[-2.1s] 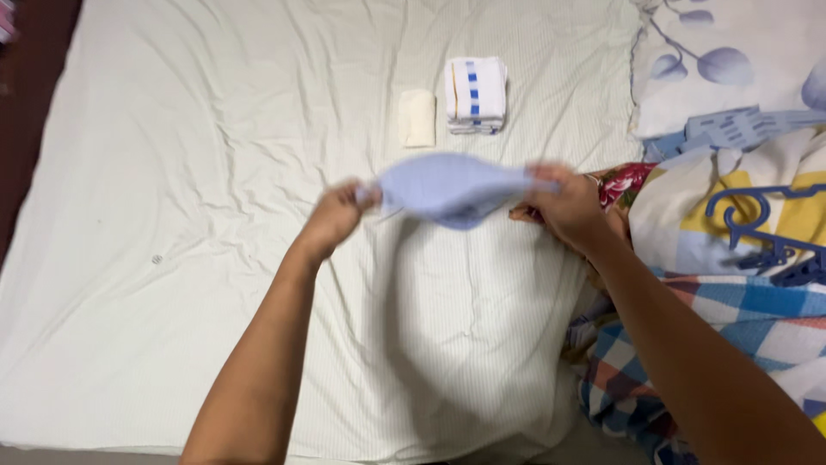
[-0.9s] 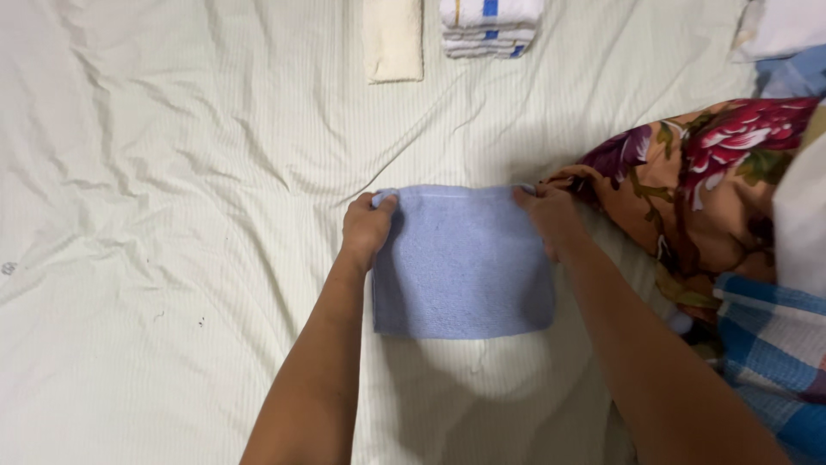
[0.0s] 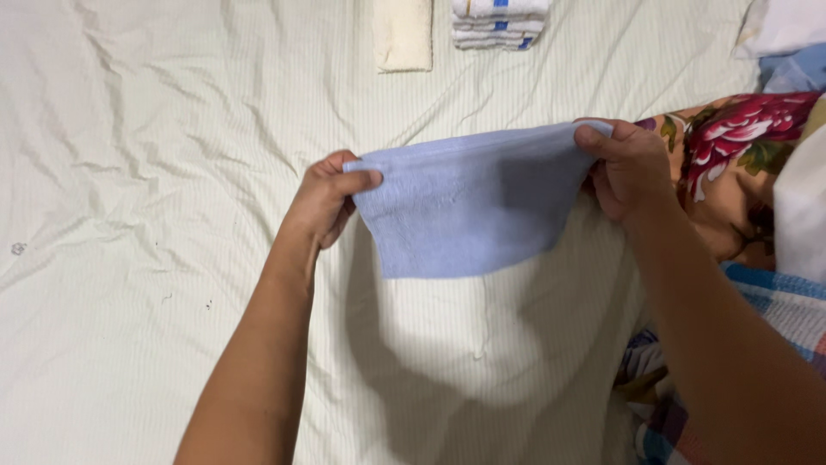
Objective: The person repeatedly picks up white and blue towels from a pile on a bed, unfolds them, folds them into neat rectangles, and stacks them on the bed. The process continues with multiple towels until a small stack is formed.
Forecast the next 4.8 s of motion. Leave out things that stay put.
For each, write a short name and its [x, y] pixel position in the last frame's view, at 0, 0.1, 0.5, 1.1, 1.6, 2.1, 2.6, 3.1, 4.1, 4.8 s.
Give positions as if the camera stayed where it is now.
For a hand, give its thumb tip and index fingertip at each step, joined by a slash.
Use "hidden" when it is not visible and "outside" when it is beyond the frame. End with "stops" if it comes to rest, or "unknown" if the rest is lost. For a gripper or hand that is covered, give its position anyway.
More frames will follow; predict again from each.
light blue towel: [471, 204] [468, 184] [484, 158] [546, 233] [548, 191] [457, 78] [445, 222] [440, 214] [438, 217] [433, 216]
left hand: [377, 174]/[363, 172] [373, 146]/[356, 145] [389, 174]/[389, 146] [532, 204]/[512, 183] [508, 212]/[491, 212] [334, 63]/[329, 60] [377, 288]/[377, 274] [369, 200]/[364, 199] [454, 243]/[440, 201] [372, 225]/[358, 222]
right hand: [582, 130]/[575, 126] [587, 112]/[584, 109] [586, 125]/[597, 116] [549, 163]/[546, 152] [583, 119]/[590, 110] [623, 23]/[627, 13] [545, 262]/[548, 238] [520, 195]/[519, 190] [516, 201]/[522, 176] [475, 223]/[478, 194]

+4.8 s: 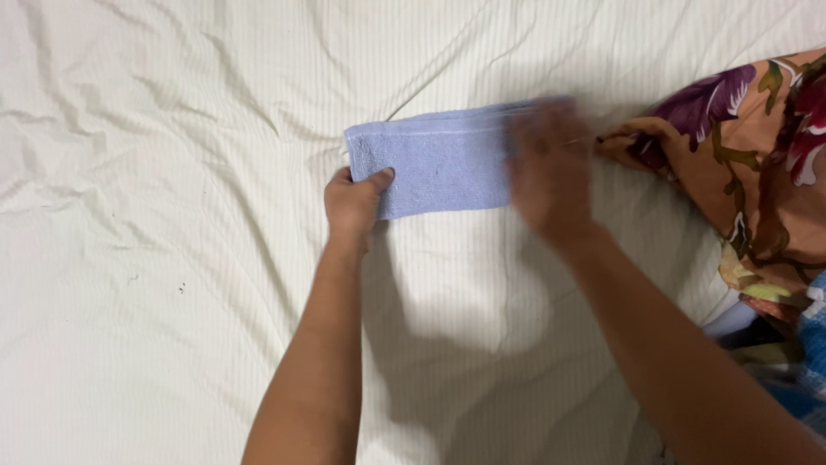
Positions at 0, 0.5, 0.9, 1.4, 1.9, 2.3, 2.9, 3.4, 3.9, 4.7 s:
light blue towel: [458, 159] [514, 145] [518, 154] [518, 116] outside outside outside outside outside outside
left hand: [384, 171]/[368, 166] [497, 147]/[481, 133] [484, 167]/[453, 151] [507, 139]/[487, 116] outside outside outside outside outside outside
right hand: [511, 169]/[516, 131] [563, 133]/[529, 125] [545, 168]/[559, 139] [551, 124]/[549, 103] outside [509, 183]/[547, 90] [509, 192]/[542, 103] [509, 193]/[543, 103] [510, 194]/[541, 111] outside

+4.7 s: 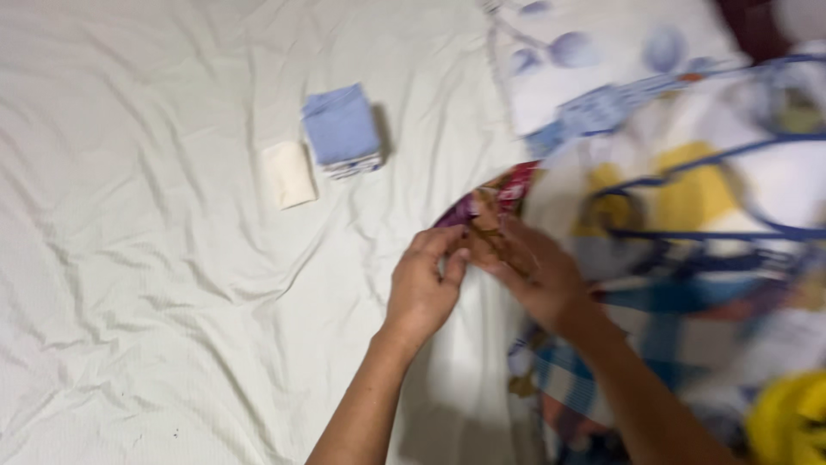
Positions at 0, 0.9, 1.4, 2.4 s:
blue, white and orange plaid towel: [645, 346] [544, 308] [568, 329] [510, 318]
blue plastic hanger with clips: [729, 200] [818, 176] [780, 155] outside
left hand: [463, 254]/[459, 229] [770, 307]/[744, 292] [758, 297]/[730, 290] [533, 340]/[517, 331]
right hand: [493, 271]/[507, 220] [752, 230]/[761, 228] [772, 198]/[781, 200] [602, 327]/[586, 322]

